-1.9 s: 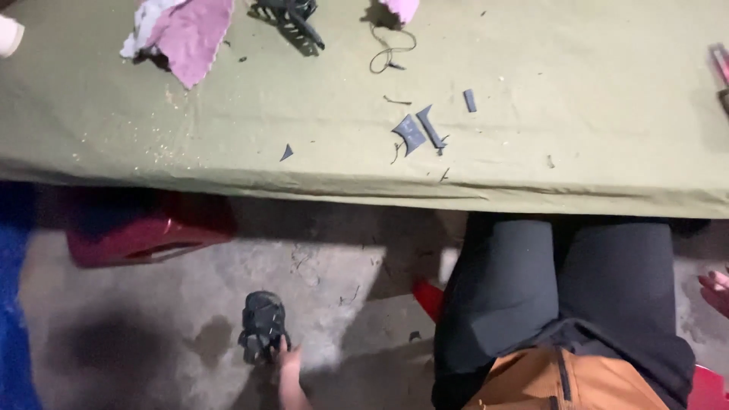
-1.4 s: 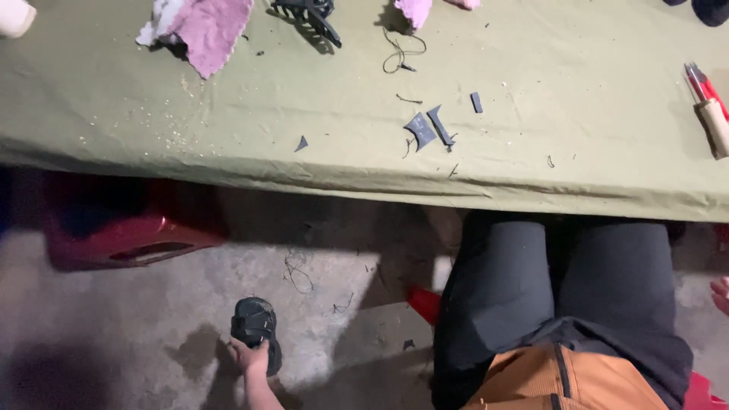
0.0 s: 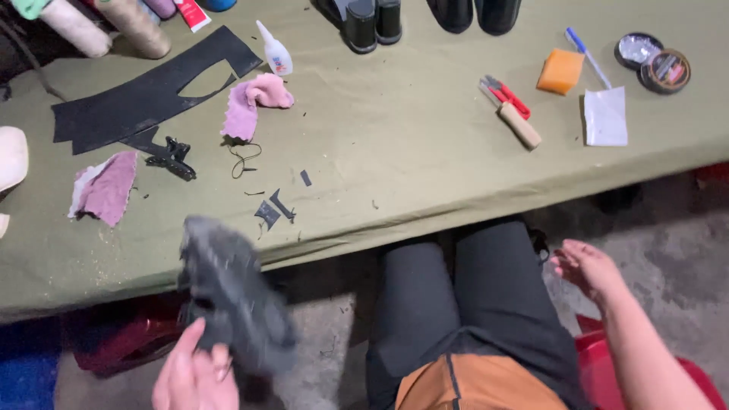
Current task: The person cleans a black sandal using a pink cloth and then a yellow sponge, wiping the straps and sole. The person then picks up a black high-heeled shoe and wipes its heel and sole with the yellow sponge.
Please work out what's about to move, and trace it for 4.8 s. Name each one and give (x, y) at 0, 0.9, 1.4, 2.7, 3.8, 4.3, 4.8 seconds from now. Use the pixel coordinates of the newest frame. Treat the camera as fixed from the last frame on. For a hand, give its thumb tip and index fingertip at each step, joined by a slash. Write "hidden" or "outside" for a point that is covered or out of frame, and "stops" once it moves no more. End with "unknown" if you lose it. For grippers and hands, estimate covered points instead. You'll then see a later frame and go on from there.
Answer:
black strap sandal: (233, 296) (457, 125) (462, 139) (457, 148) (453, 143) stops
yellow-orange sponge: (560, 71) (560, 71) (560, 71) (613, 103) (609, 108) (599, 100) (593, 78)
left hand: (201, 345)/(209, 329) (462, 158)/(468, 132) (471, 171)/(472, 161) (457, 197)/(413, 143) (464, 183)/(405, 141) (461, 186)/(412, 148) (461, 185)/(412, 145)
right hand: (567, 246)/(567, 244) (579, 263)/(562, 267) (661, 205)/(643, 192) (624, 110)/(625, 80) (625, 111)/(617, 98) (609, 95)/(615, 70) (579, 87)/(590, 68)

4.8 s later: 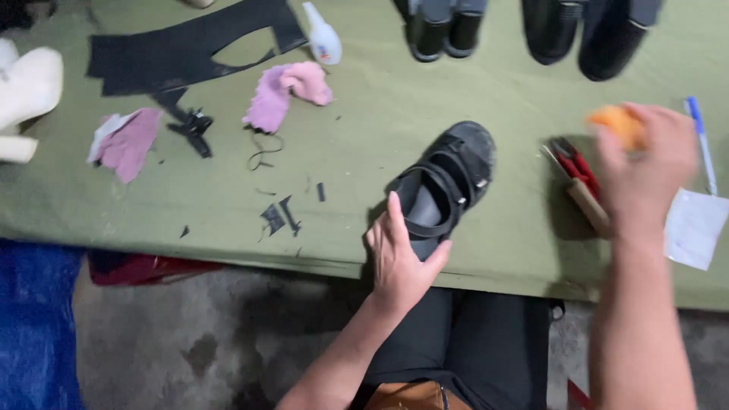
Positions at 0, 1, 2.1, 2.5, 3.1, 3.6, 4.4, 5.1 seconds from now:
black strap sandal: (442, 188) (442, 241) (456, 181) (451, 181) (450, 180) (450, 185) (439, 193) (459, 198)
pink cloth: (285, 92) (502, 125) (498, 138) (532, 134) (490, 139) (502, 116) (555, 204) (530, 186)
yellow-orange sponge: (616, 124) (630, 166) stops
left hand: (443, 239)/(387, 198) (493, 140)/(517, 119) (450, 237)/(449, 186) (450, 234)/(448, 186) (451, 233)/(448, 184) (451, 235)/(448, 188) (419, 228)/(414, 173) (448, 266)/(462, 224)
right hand: (597, 136)/(612, 116) (512, 147)/(541, 79) (497, 156)/(494, 143) (528, 151)/(527, 135) (496, 156)/(490, 141) (498, 129)/(501, 108) (582, 213)/(572, 207) (560, 180)/(565, 169)

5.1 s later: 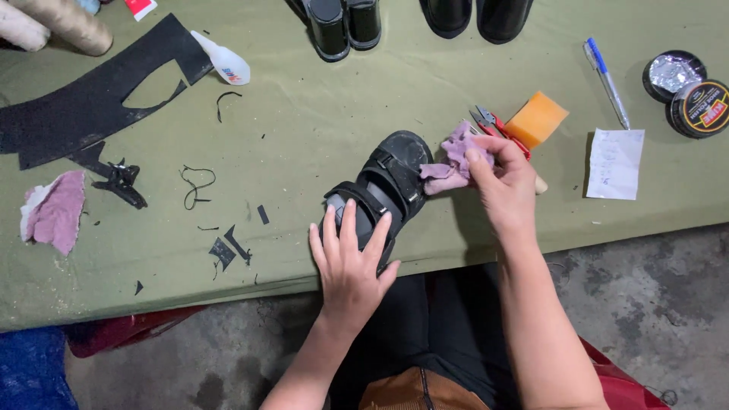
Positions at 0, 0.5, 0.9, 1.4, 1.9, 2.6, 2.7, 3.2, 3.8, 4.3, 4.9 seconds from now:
black strap sandal: (379, 191) (369, 192) (367, 195) (370, 192) (374, 197) (379, 192) (378, 194) (377, 191) (374, 187) (368, 191) (362, 206)
pink cloth: (456, 159) (432, 107) (409, 160) (410, 125) (425, 124) (416, 91) (389, 112) (436, 110) (429, 201) (433, 224) (434, 173)
left hand: (393, 257)/(389, 216) (379, 261)/(353, 196) (381, 256)/(353, 196) (384, 259)/(361, 199) (389, 258)/(374, 207) (389, 252)/(375, 208) (393, 253)/(374, 210) (394, 251)/(374, 207) (393, 246)/(372, 205) (394, 242)/(369, 205) (355, 251)/(351, 248)
right hand: (472, 150)/(475, 137) (426, 122)/(449, 92) (406, 173)/(406, 160) (414, 134)/(413, 115) (425, 146)/(422, 123) (419, 110)/(415, 87) (392, 127)/(384, 101) (437, 129)/(432, 113) (434, 207)/(431, 201) (436, 233)/(435, 223) (432, 185)/(445, 153)

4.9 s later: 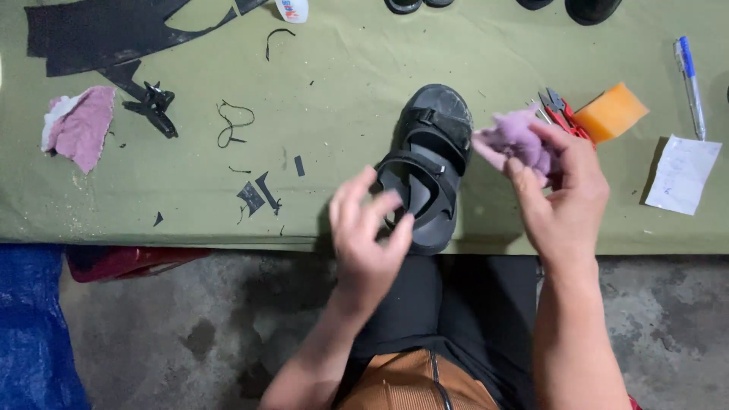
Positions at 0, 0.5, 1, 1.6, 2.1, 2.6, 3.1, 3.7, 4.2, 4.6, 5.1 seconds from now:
black strap sandal: (425, 169) (412, 181) (400, 162) (402, 164) (418, 183) (416, 176) (402, 174) (409, 172) stops
pink cloth: (516, 145) (460, 152) (401, 167) (403, 180) (544, 112) (423, 118) (530, 100) (489, 85) (443, 205) (471, 117) (521, 115)
left hand: (407, 215)/(404, 211) (417, 206)/(425, 186) (444, 244)/(422, 226) (443, 262)/(422, 225) (401, 256)/(400, 205) (459, 254)/(455, 203) (375, 254)/(396, 209) (407, 229)/(394, 170) (406, 226)/(392, 168) stops
right hand: (512, 157)/(533, 125) (467, 168)/(473, 158) (403, 179)/(390, 172) (421, 190)/(418, 185) (556, 114)/(547, 99) (430, 128)/(428, 121) (531, 114)/(529, 94) (482, 124)/(504, 89) (457, 212)/(461, 210) (471, 142)/(481, 129) (516, 137)/(526, 121)

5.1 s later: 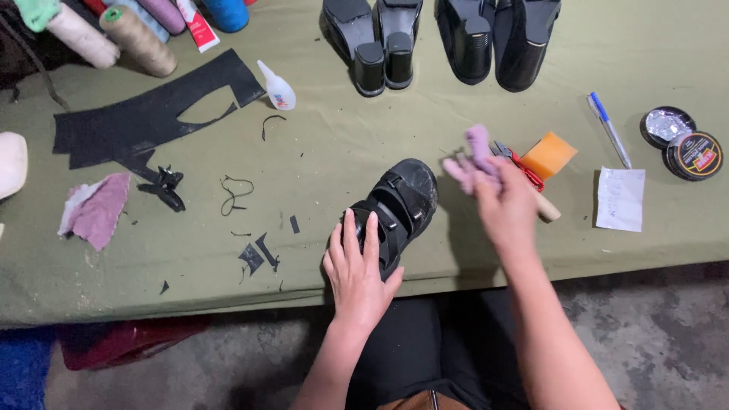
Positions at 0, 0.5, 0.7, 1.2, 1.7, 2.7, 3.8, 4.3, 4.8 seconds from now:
black strap sandal: (391, 216) (396, 220) (409, 232) (402, 238) (402, 236) (419, 235) (406, 236) (403, 215) (413, 229)
pink cloth: (475, 162) (516, 182) (478, 190) (449, 189) (429, 167) (463, 170) (496, 219) (485, 207) (446, 199)
left hand: (395, 268)/(371, 215) (399, 279)/(358, 208) (407, 283)/(377, 218) (412, 287)/(379, 228) (415, 275)/(398, 232) (425, 278)/(412, 239) (417, 279)/(399, 239) (414, 256)/(411, 226) (431, 267)/(413, 230)
right hand: (474, 179)/(480, 166) (519, 200)/(518, 173) (486, 203)/(485, 186) (446, 221)/(452, 198) (436, 184)/(435, 173) (465, 194)/(468, 179) (490, 227)/(506, 213) (484, 217)/(500, 200) (444, 212)/(449, 198)

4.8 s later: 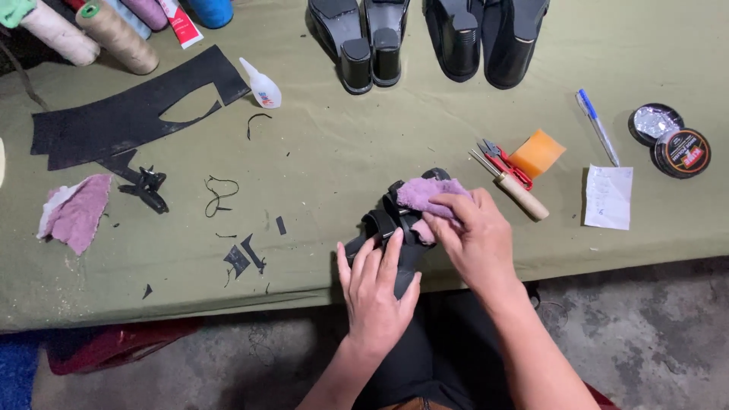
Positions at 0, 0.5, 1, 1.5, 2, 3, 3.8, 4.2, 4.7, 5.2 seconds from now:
pink cloth: (429, 200) (459, 159) (439, 209) (464, 208) (459, 183) (422, 221) (431, 208) (444, 173) (438, 201) (428, 202)
left hand: (416, 270)/(396, 233) (415, 271)/(402, 237) (417, 274)/(405, 238) (419, 274)/(406, 239) (419, 277)/(407, 242) (410, 278)/(384, 239) (407, 269)/(384, 237) (411, 267)/(393, 236) (411, 270)/(393, 237) (410, 269)/(387, 234)
right hand: (428, 214)/(433, 200) (452, 172)/(457, 158) (438, 224)/(444, 209) (468, 220)/(476, 207) (461, 187)/(466, 178) (430, 234)/(434, 221) (449, 220)/(446, 206) (450, 181)/(448, 166) (442, 223)/(445, 204) (422, 230)/(430, 206)

